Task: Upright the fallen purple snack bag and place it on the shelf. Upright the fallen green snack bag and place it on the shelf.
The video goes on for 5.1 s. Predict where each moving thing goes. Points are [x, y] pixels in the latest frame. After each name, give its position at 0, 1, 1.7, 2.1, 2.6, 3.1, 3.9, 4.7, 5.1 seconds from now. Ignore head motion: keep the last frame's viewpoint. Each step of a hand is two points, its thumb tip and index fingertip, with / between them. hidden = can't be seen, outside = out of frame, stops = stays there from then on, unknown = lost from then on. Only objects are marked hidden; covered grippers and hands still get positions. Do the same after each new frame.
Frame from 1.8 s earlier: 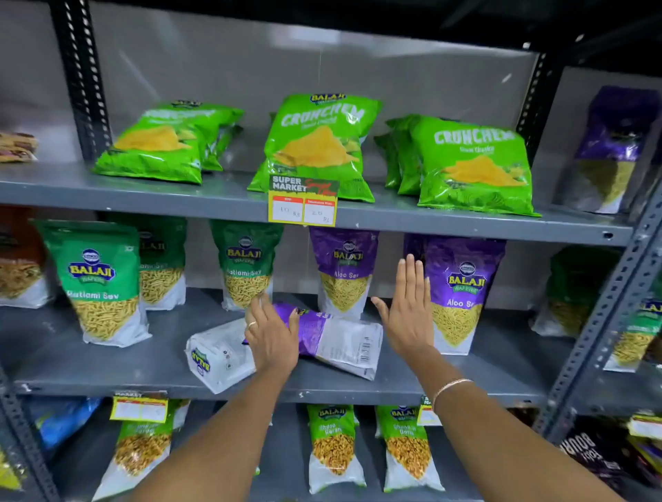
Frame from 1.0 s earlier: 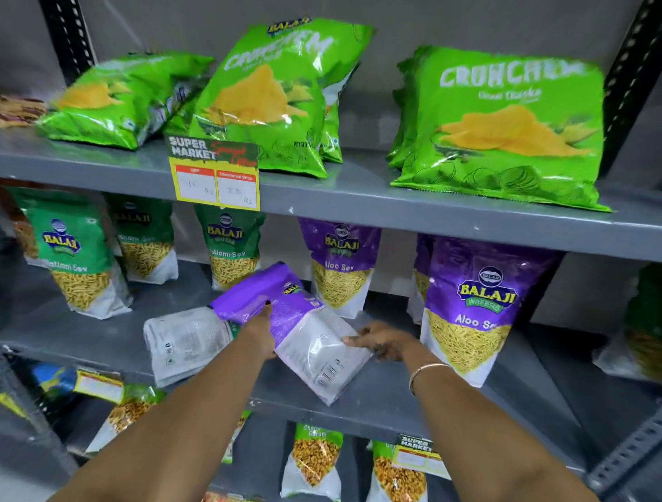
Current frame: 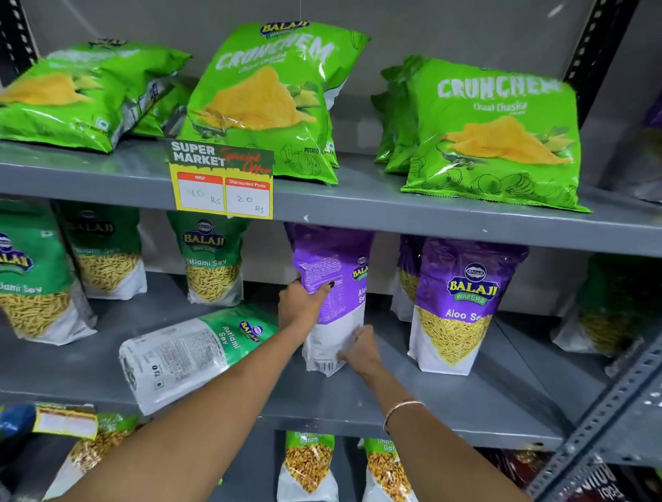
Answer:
green Ratlami Sev snack bag: [197, 352] [197, 352] [211, 355] [205, 349] [204, 290] [204, 286] [209, 298] [196, 285] [197, 281]
left hand: [331, 283]/[313, 292] [315, 293]/[312, 279] [195, 315]/[187, 316] [167, 336]/[162, 340] [168, 331]/[164, 310] [189, 333]/[177, 314] [189, 315]/[177, 290] [173, 319]/[167, 308] [73, 322]/[66, 320]
right hand: [334, 357]/[353, 337] [350, 347]/[352, 318] [266, 352]/[272, 361] [232, 335]/[228, 337] [212, 295]/[236, 280] [143, 356]/[217, 326] [177, 345]/[214, 326] [179, 334]/[221, 309] [148, 341]/[160, 350]

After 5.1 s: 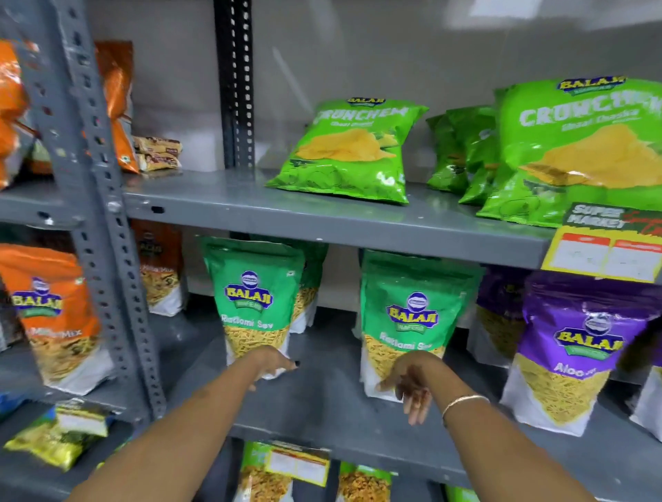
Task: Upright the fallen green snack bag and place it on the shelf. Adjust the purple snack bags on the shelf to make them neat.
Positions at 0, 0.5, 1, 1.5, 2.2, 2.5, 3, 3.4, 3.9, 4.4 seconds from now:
purple Aloo Sev snack bag: [574, 354] [574, 354] [574, 354] [574, 354] [574, 354] [574, 354] [574, 354] [574, 354] [570, 351] [554, 352]
green Ratlami Sev snack bag: [411, 324] [411, 324] [411, 324] [411, 324] [402, 325] [404, 333] [404, 355] [402, 361] [385, 362] [385, 362]
green Ratlami Sev snack bag: [252, 305] [261, 309] [256, 333] [255, 336] [220, 340] stops
left hand: [296, 361]/[272, 355] [237, 355]/[233, 336] [222, 394]/[220, 360] [215, 405]/[215, 380] [391, 371]/[366, 344] [386, 389]/[372, 362] [383, 427]/[365, 397] [389, 427]/[358, 390] [531, 439]/[503, 364] [554, 398]/[519, 377]
right hand: [369, 386]/[390, 398] [249, 359]/[260, 334] [235, 391]/[269, 361] [235, 398]/[279, 370] [406, 387]/[433, 356] [403, 391]/[417, 365] [403, 428]/[425, 395] [405, 432]/[430, 402] [549, 418]/[597, 406] [579, 417]/[581, 397]

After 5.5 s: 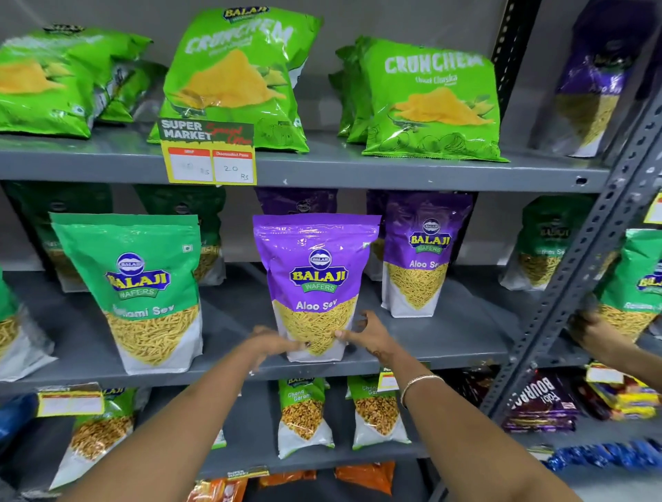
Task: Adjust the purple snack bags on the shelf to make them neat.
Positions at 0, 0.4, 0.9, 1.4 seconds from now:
purple Aloo Sev snack bag: [422, 254] [422, 254] [415, 261] [440, 280]
left hand: [308, 346]/[272, 339] [407, 323]/[391, 327] [401, 284]/[388, 275] [433, 306]/[414, 302]
right hand: [336, 333]/[356, 316] [424, 306]/[455, 292] [425, 296]/[423, 285] [447, 320]/[448, 303]

